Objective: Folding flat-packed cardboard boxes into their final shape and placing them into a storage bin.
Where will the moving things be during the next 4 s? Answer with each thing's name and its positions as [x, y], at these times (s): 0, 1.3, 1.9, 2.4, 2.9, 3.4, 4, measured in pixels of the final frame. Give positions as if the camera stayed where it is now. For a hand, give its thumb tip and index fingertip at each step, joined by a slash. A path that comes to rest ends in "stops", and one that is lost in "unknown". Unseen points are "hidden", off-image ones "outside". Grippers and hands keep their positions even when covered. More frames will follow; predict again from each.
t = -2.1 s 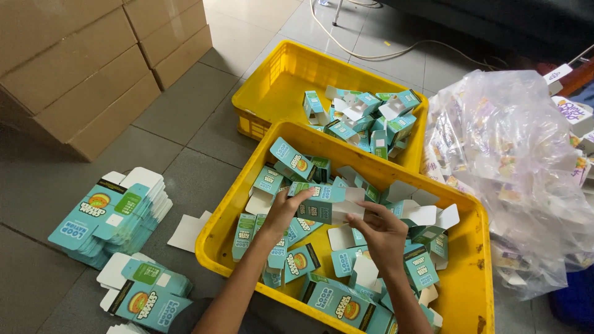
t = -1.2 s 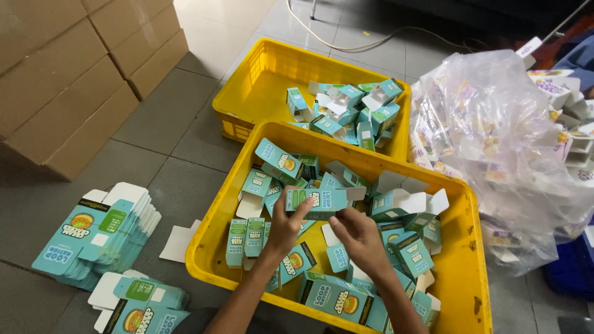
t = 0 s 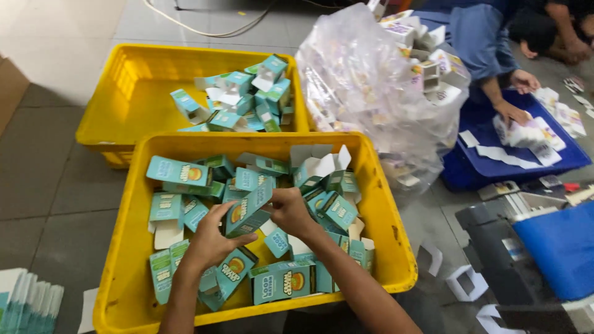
teal carton: [249, 206] [242, 211] [241, 219] [240, 228] [223, 214] [226, 215] hidden
left hand: [259, 237]/[237, 203] [249, 232]/[231, 198] [235, 231]/[229, 197] [231, 239]/[238, 199] [234, 225]/[218, 190] [235, 229]/[210, 186] [221, 229]/[212, 208]
right hand: [258, 205]/[258, 205] [257, 205]/[252, 205] [250, 226]/[255, 227] [251, 235]/[255, 235] [244, 242]/[235, 211] [243, 234]/[238, 219] [283, 210]/[281, 200]

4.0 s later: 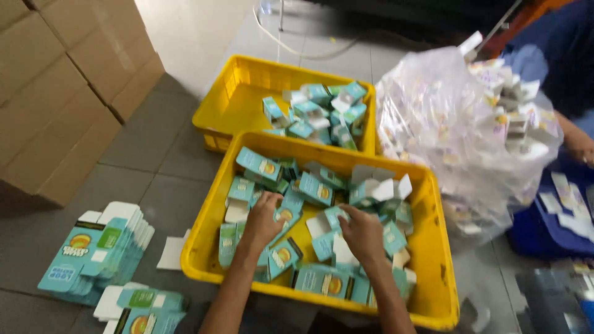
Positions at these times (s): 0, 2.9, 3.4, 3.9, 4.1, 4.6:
white card insert: [172, 253] [171, 241] [129, 230] [198, 263] [245, 282] [234, 315]
left hand: [285, 219]/[283, 200] [178, 252]/[161, 245] [131, 235]/[123, 229] [195, 267]/[194, 260] [240, 289]/[242, 275] [230, 321]/[239, 287]

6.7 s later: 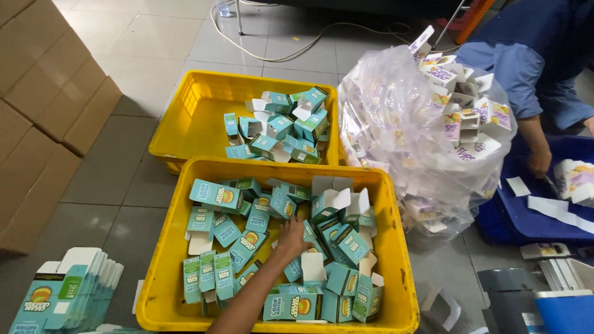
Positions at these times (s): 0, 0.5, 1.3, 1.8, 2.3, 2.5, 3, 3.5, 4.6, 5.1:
white card insert: hidden [308, 258] [262, 203] [270, 214] [265, 212] hidden hidden hidden hidden hidden
teal carton: [282, 204] [269, 203] [244, 204] [245, 206] [245, 207] [243, 209] [240, 213] [256, 211] [256, 216] [272, 210]
left hand: [312, 245]/[299, 219] [269, 201]/[261, 193] [218, 199]/[228, 189] [213, 191]/[228, 193] [224, 192]/[228, 198] [221, 192]/[226, 197] [220, 192]/[226, 203] [232, 196]/[236, 195] [232, 199]/[236, 198] [229, 195]/[231, 193]

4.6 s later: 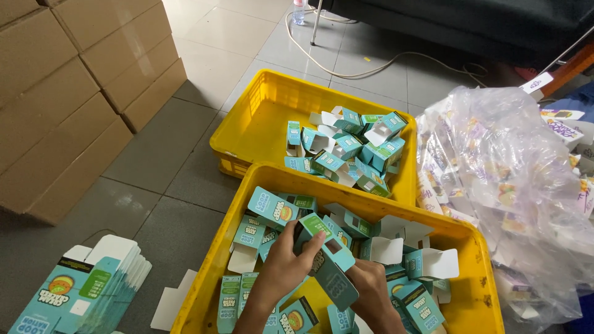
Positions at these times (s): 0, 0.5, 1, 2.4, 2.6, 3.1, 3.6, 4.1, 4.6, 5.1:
teal carton: [327, 257] [348, 255] [352, 248] [359, 251] [363, 253] [347, 259] [341, 260] [345, 256] [325, 245] [335, 249]
left hand: [319, 236]/[315, 232] [316, 230]/[312, 226] [335, 253]/[324, 207] [340, 254]/[340, 210] [341, 264]/[344, 221] [309, 254]/[331, 220] [298, 257]/[325, 225] [298, 251]/[327, 220] [302, 262]/[316, 215] [303, 259]/[314, 215]
right hand: [334, 274]/[336, 272] [351, 267]/[353, 279] [373, 271]/[369, 267] [363, 288]/[365, 275] [365, 309]/[367, 296] [383, 325]/[381, 312] [362, 299]/[358, 285] [345, 277]/[338, 260] [320, 286]/[335, 275] [324, 279]/[349, 282]

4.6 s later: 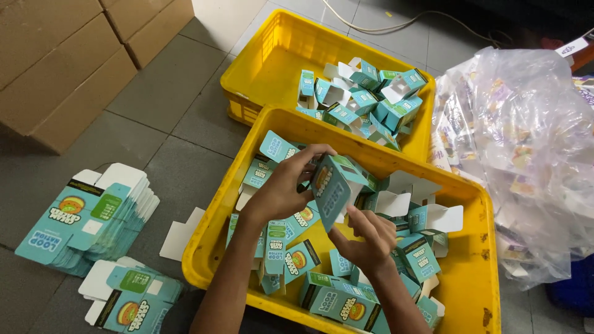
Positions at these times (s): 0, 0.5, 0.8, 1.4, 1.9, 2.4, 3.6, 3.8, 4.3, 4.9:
teal carton: [335, 188] [345, 192] [362, 204] [363, 78] stops
white card insert: [175, 240] [175, 240] [175, 240] [175, 240] [193, 228] [195, 191] [320, 200] [330, 199] [349, 197] [342, 193]
teal carton: [258, 175] [258, 175] [258, 175] [258, 175] [258, 175] [258, 175] [258, 175] [258, 179] [273, 192] [299, 166]
left hand: [318, 193]/[336, 148] [318, 191]/[334, 149] [318, 191]/[331, 138] [184, 208]/[179, 203] [187, 224]/[187, 221] [171, 183]/[169, 180] [307, 186]/[298, 194] [270, 194]/[255, 182] [288, 195]/[261, 169] [285, 157]/[282, 168]
right hand: [331, 219]/[349, 205] [337, 210]/[362, 212] [338, 214]/[387, 192] [352, 207]/[360, 199] [348, 207]/[353, 201] [324, 211]/[332, 186] [314, 221]/[329, 188] [325, 215]/[338, 189] [339, 203]/[349, 186] [340, 204]/[354, 189]

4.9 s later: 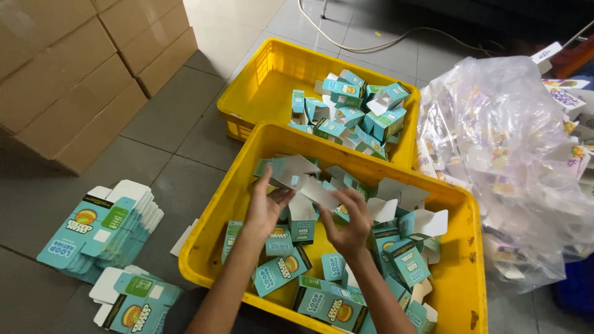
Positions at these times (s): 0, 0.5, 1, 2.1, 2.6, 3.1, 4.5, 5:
teal carton: [286, 173] [300, 181] [310, 185] [333, 191] [335, 191] [334, 192] [350, 108] [350, 108]
left hand: [269, 165]/[272, 176] [304, 181]/[280, 181] [314, 184]/[285, 178] [327, 204]/[298, 169] [322, 201]/[300, 171] [323, 206]/[306, 173] [184, 198]/[181, 195] [198, 235]/[192, 231]
right hand: [321, 205]/[332, 190] [315, 202]/[324, 184] [334, 204]/[331, 187] [338, 220]/[340, 190] [331, 213]/[324, 214] [327, 220]/[325, 198] [309, 218]/[320, 210] [311, 217]/[319, 216]

